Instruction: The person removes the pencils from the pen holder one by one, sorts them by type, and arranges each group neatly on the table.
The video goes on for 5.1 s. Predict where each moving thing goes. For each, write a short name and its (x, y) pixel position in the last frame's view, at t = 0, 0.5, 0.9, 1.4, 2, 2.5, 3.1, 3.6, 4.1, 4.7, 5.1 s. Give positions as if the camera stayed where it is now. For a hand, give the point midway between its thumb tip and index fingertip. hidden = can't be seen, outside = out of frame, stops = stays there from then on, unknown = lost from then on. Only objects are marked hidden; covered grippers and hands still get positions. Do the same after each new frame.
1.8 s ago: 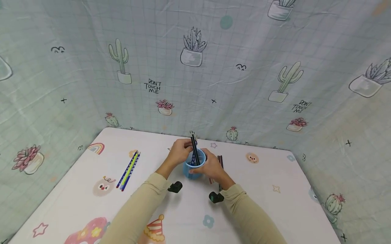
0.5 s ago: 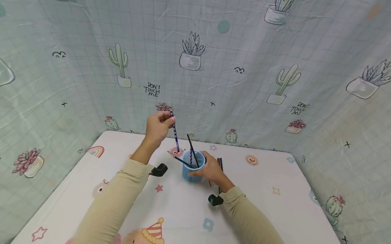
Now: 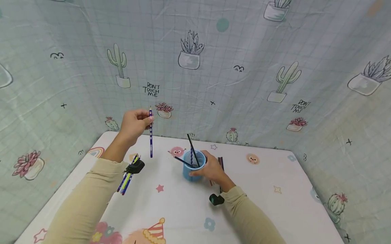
blue pencil with white dots: (151, 132) (144, 146) (140, 154) (137, 163) (136, 167) (135, 169) (134, 171) (133, 173) stops
left hand: (151, 118) (146, 131) (142, 138) (141, 148) (140, 155) (138, 157) (137, 161) (136, 163) (135, 161) (154, 155) (169, 157)

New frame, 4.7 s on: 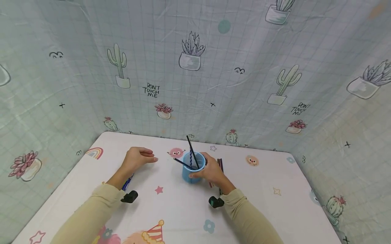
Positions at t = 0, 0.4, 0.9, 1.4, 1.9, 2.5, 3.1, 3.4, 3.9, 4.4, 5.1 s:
black pencil with eraser: (192, 152) (192, 152) (192, 152) (192, 152) (192, 152) (192, 152) (192, 153) (196, 146) (212, 129) (226, 137) (231, 157)
left hand: (153, 156) (168, 159) (185, 161) (191, 160) stops
right hand: (191, 165) (191, 165) (191, 166) (192, 165) (192, 170) (196, 147) (186, 147) (191, 139) (210, 121) (224, 128) (228, 147)

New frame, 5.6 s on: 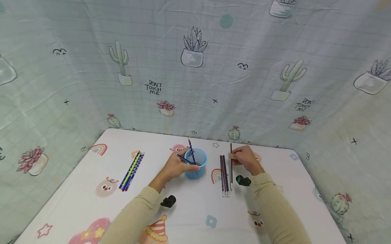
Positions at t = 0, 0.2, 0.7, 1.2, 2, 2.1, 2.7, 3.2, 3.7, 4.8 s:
black pencil with eraser: (232, 165) (231, 169) (229, 175) (228, 175) (228, 176) (228, 176) (226, 170) stops
left hand: (194, 157) (194, 157) (194, 158) (193, 157) (194, 158) (194, 158) (193, 157) (193, 157) (188, 158) (189, 137)
right hand: (228, 155) (227, 159) (225, 165) (225, 166) (225, 167) (226, 166) (213, 160) (194, 162) stops

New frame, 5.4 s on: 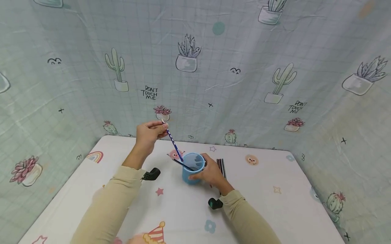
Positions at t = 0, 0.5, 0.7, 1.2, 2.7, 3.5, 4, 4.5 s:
blue pencil with white dots: (172, 140) (149, 141) (146, 147) (139, 162) (135, 174) (139, 178) (137, 179) (132, 178)
left hand: (165, 124) (147, 122) (145, 128) (141, 144) (138, 163) stops

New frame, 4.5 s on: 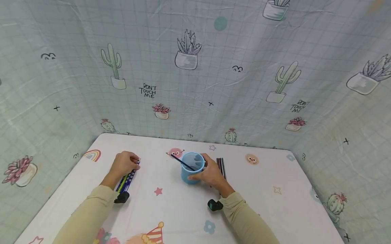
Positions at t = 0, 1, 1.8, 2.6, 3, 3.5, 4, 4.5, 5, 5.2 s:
dark striped sharpened pencil: (181, 162) (181, 162) (181, 162) (181, 162) (181, 162) (181, 162) (179, 161) (185, 159) (199, 146) (205, 141)
left hand: (137, 163) (176, 163) (190, 162) (190, 162) (189, 161) (191, 162) (191, 166) (192, 164) stops

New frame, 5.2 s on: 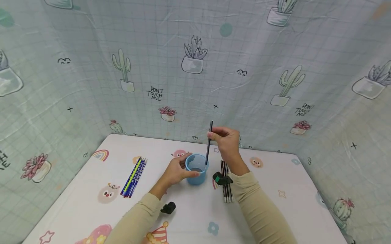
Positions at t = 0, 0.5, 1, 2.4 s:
dark striped sharpened pencil: (209, 143) (226, 143) (233, 154) (233, 178)
right hand: (208, 132) (224, 132) (231, 141) (229, 166)

